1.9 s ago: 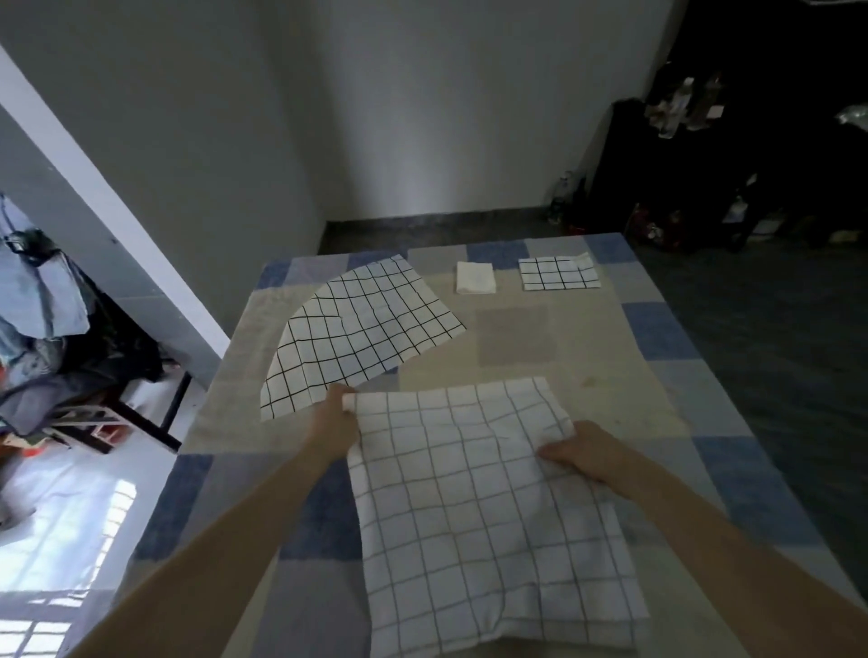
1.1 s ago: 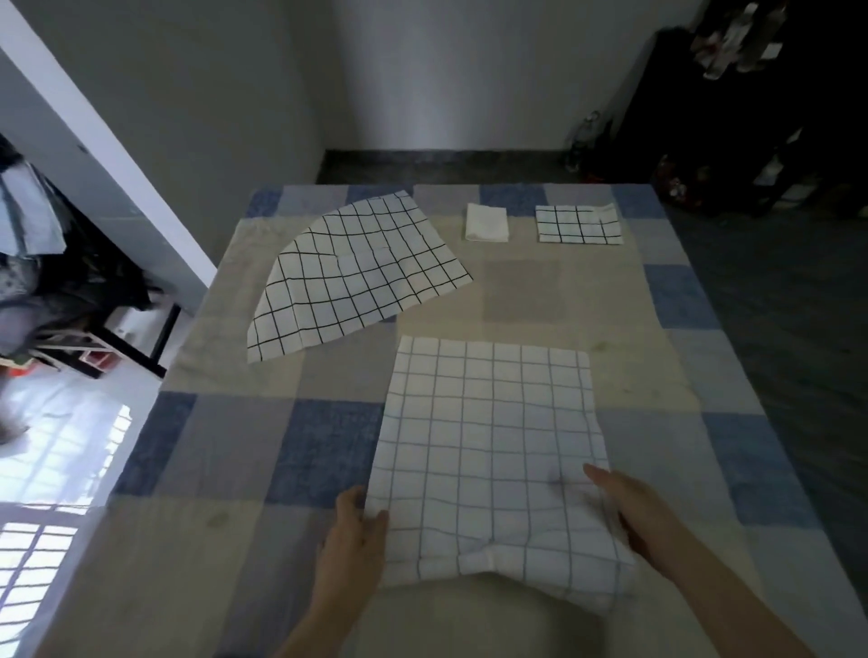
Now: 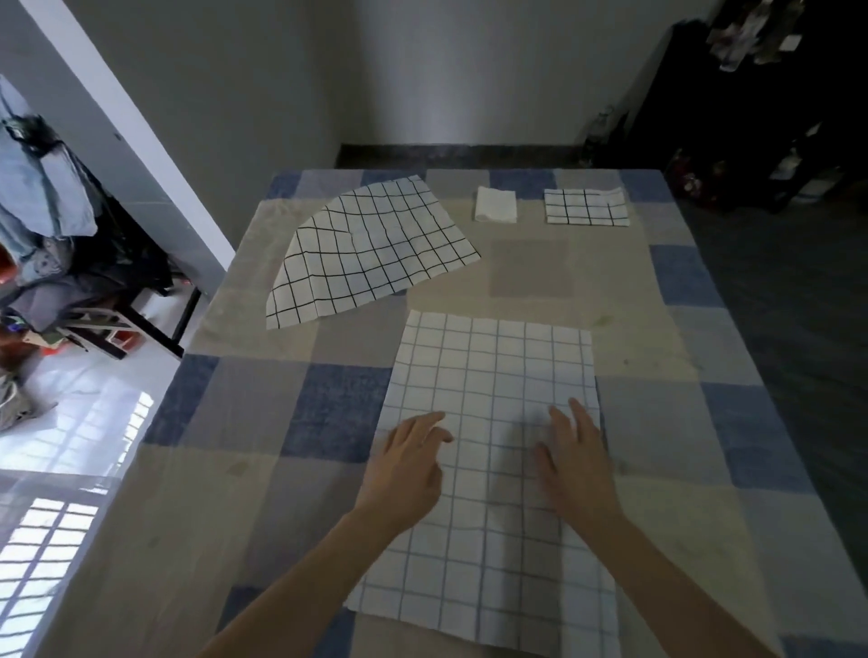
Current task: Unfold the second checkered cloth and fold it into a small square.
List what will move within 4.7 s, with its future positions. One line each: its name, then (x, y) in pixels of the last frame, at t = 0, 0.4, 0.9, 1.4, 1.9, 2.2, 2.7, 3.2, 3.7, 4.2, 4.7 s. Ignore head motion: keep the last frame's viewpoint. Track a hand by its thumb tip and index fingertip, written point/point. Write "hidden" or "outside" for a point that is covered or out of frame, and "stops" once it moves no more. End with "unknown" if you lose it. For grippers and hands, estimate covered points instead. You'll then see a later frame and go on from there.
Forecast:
white checkered cloth: (488, 461) (488, 461) (493, 447) (494, 432) (491, 420) stops
left hand: (432, 463)/(452, 438) (481, 392)/(468, 356) (479, 352)/(468, 329) (459, 307)/(455, 300) (471, 363)/(472, 334) (470, 359)/(465, 325) (460, 444)/(457, 410) (442, 518)/(439, 471) (408, 540)/(399, 485) (423, 565)/(404, 479) (412, 582)/(404, 481)
right hand: (544, 444)/(554, 414) (514, 371)/(536, 345) (508, 353)/(527, 323) (559, 321)/(567, 316) (502, 359)/(511, 332) (530, 352)/(546, 322) (495, 434)/(509, 394) (536, 500)/(547, 457) (539, 527)/(541, 481) (528, 561)/(523, 513) (507, 567)/(520, 544)

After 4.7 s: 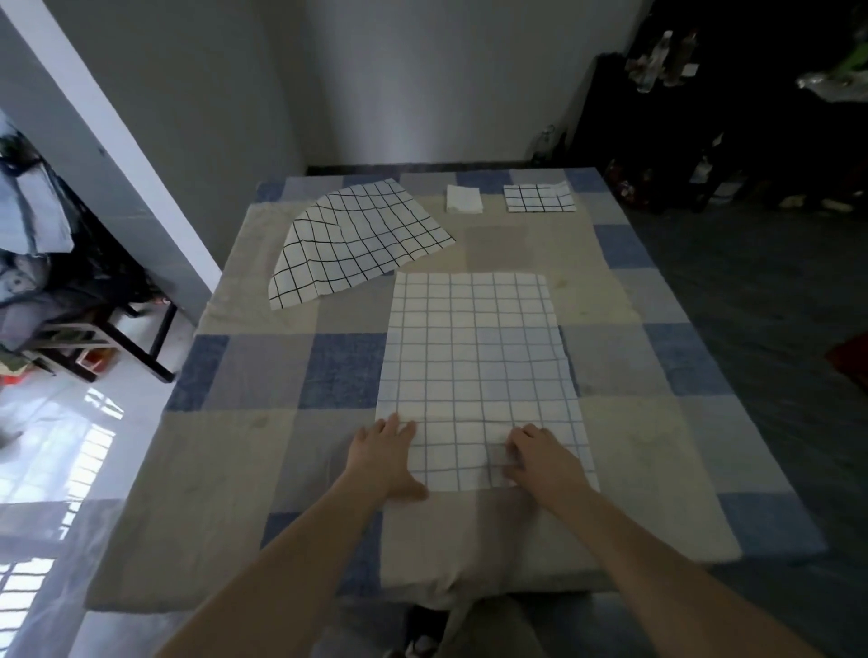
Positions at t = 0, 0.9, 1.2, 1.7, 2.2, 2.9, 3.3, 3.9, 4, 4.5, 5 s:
white checkered cloth: (477, 373) (476, 363) (476, 354) (493, 412) (493, 384) (493, 372) (493, 363) stops
left hand: (427, 490)/(411, 415) (436, 447)/(409, 423) (438, 410)/(411, 419) (409, 471)/(399, 482) (419, 340)/(407, 348) (418, 321)/(407, 325) (477, 356)/(487, 338) (472, 359)/(462, 329) (468, 359)/(461, 331) stops
right hand: (504, 469)/(512, 451) (508, 426)/(520, 449) (494, 459)/(502, 425) (574, 497)/(568, 501) (572, 354)/(590, 356) (568, 329)/(577, 323) (527, 328)/(538, 308) (548, 328)/(570, 313) (502, 327)/(515, 304) (563, 383)/(576, 362) (486, 387)/(494, 357)

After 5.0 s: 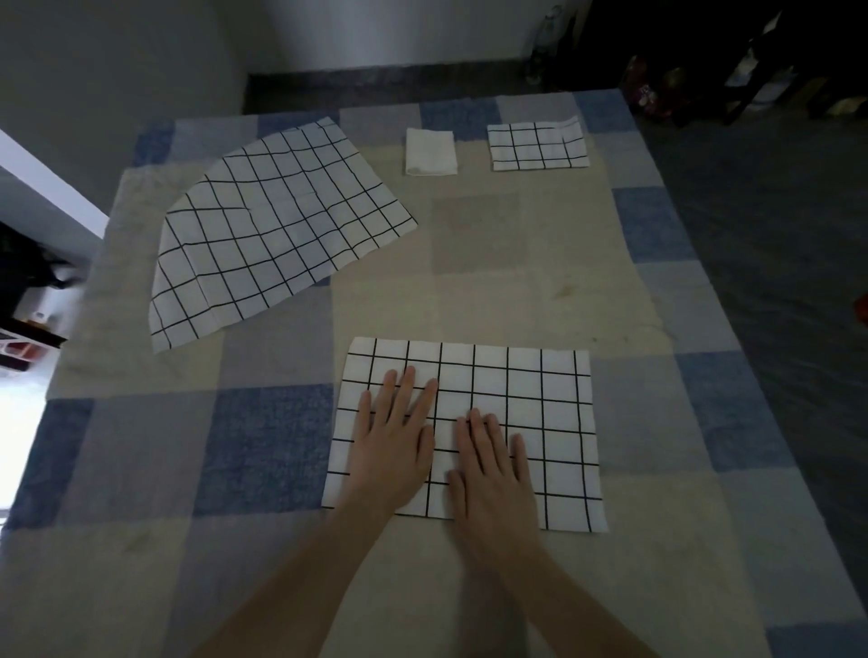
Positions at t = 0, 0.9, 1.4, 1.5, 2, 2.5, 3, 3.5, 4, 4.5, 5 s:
white checkered cloth: (467, 429) (467, 429) (467, 429) (467, 429) (468, 434) (472, 458) (434, 629) (440, 538) (429, 488) (430, 528) (431, 532)
left hand: (426, 423)/(425, 379) (393, 459)/(400, 416) (399, 460)/(401, 416) (425, 491)/(431, 445) (445, 498)/(442, 488) (369, 504)/(369, 496) (293, 655)/(277, 654) (307, 481)/(302, 489) (311, 431)/(317, 433) (289, 557)/(318, 531) (382, 576)/(407, 570)
right hand: (456, 470)/(468, 421) (473, 475)/(475, 429) (539, 482)/(544, 436) (540, 486)/(542, 439) (493, 520)/(490, 488) (549, 507)/(548, 514) (623, 624)/(654, 628) (549, 466)/(558, 456) (544, 431)/(558, 440) (573, 587)/(550, 558) (570, 586)/(549, 560)

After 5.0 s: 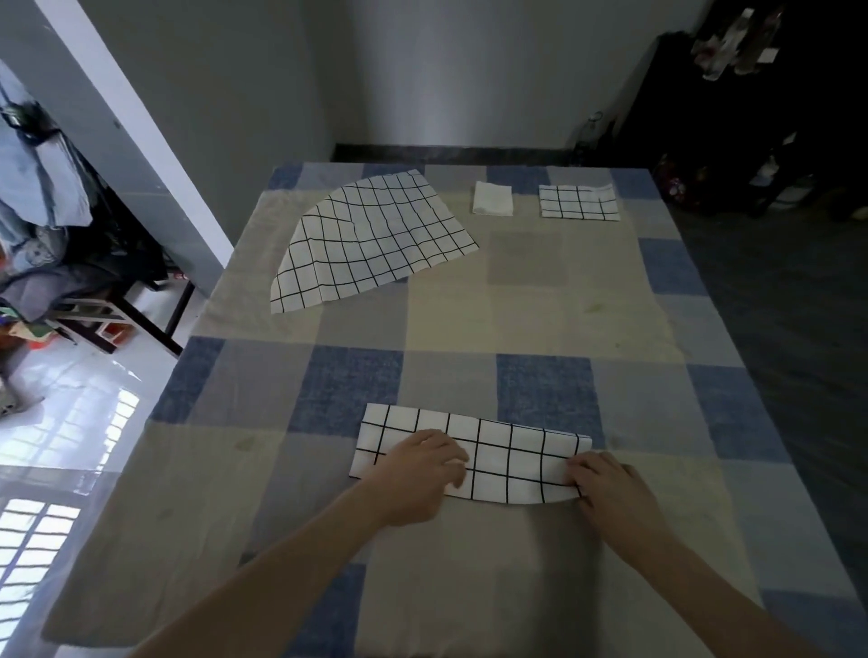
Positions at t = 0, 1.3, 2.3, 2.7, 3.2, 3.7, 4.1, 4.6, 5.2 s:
white checkered cloth: (477, 456) (472, 448) (472, 448) (472, 448) (472, 448) (482, 456) (506, 448) (572, 397) (535, 421)
left hand: (434, 489)/(453, 489) (459, 465)/(469, 420) (429, 475)/(433, 408) (428, 487)/(433, 408) (428, 486)/(432, 407) (429, 490)/(431, 408) (479, 439)/(479, 376) (516, 395)/(490, 403) (521, 384)/(525, 394)
right hand: (587, 531)/(571, 500) (508, 450)/(520, 415) (475, 445)/(487, 408) (533, 452)/(544, 417) (536, 452)/(545, 417) (540, 441)/(544, 429) (550, 412)/(540, 401) (615, 335)/(617, 306) (586, 388)/(587, 446)

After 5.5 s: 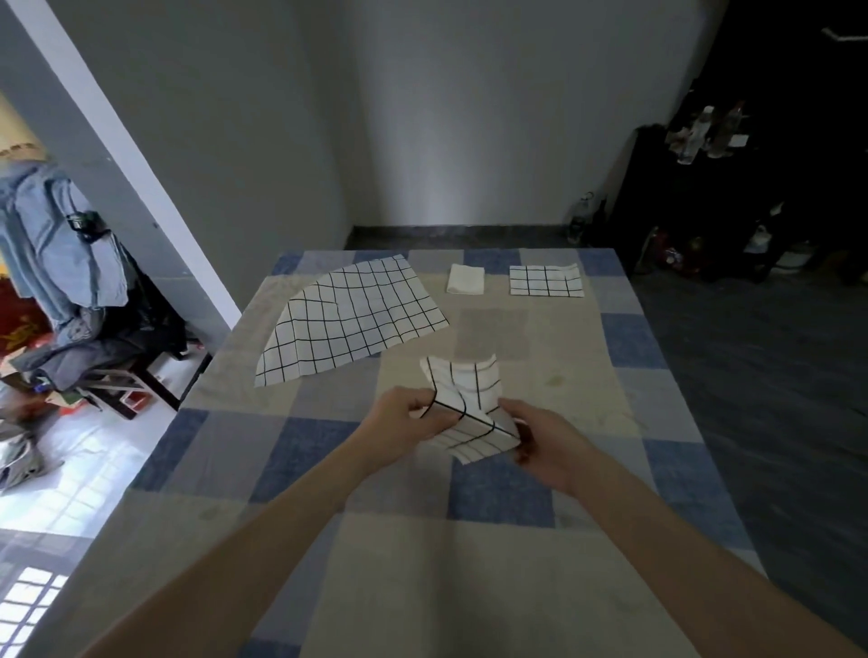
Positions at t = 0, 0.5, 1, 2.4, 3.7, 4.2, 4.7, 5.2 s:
white checkered cloth: (468, 411) (446, 499) stops
left hand: (459, 413)/(458, 414) (418, 598)/(427, 518) (408, 502)/(403, 505) (430, 498)/(452, 463) (448, 483)/(440, 458) (438, 508)/(426, 452) (432, 490)/(425, 462) (408, 496)/(399, 455)
right hand: (494, 406)/(491, 415) (489, 542)/(503, 518) (478, 518)/(490, 522) (475, 498)/(474, 484) (461, 495)/(469, 461) (417, 487)/(429, 450) (461, 494)/(472, 464) (478, 472)/(493, 444)

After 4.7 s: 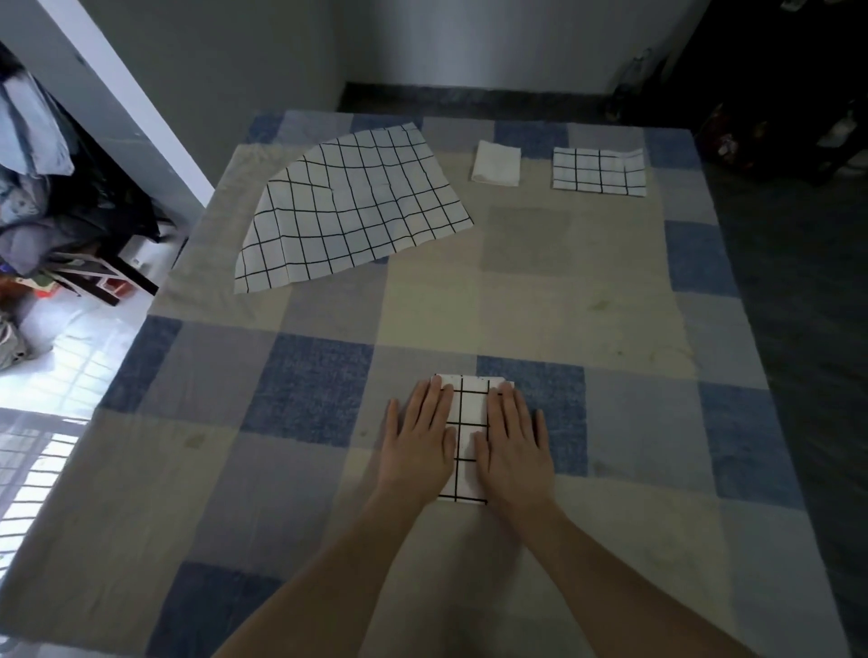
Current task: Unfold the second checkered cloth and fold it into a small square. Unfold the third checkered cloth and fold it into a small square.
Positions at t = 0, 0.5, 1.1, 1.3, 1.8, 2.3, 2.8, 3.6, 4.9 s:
white checkered cloth: (349, 206) (349, 206) (349, 206) (349, 206) (349, 206) (349, 206) (349, 206) (349, 206) (370, 204)
left hand: (450, 429)/(442, 394) (425, 442)/(415, 393) (36, 544)/(15, 521) outside outside outside outside outside (274, 204)/(316, 192)
right hand: (483, 435)/(496, 399) (508, 417)/(526, 384) (91, 524)/(119, 474) outside outside outside outside outside/(10, 203) (251, 243)/(258, 246)

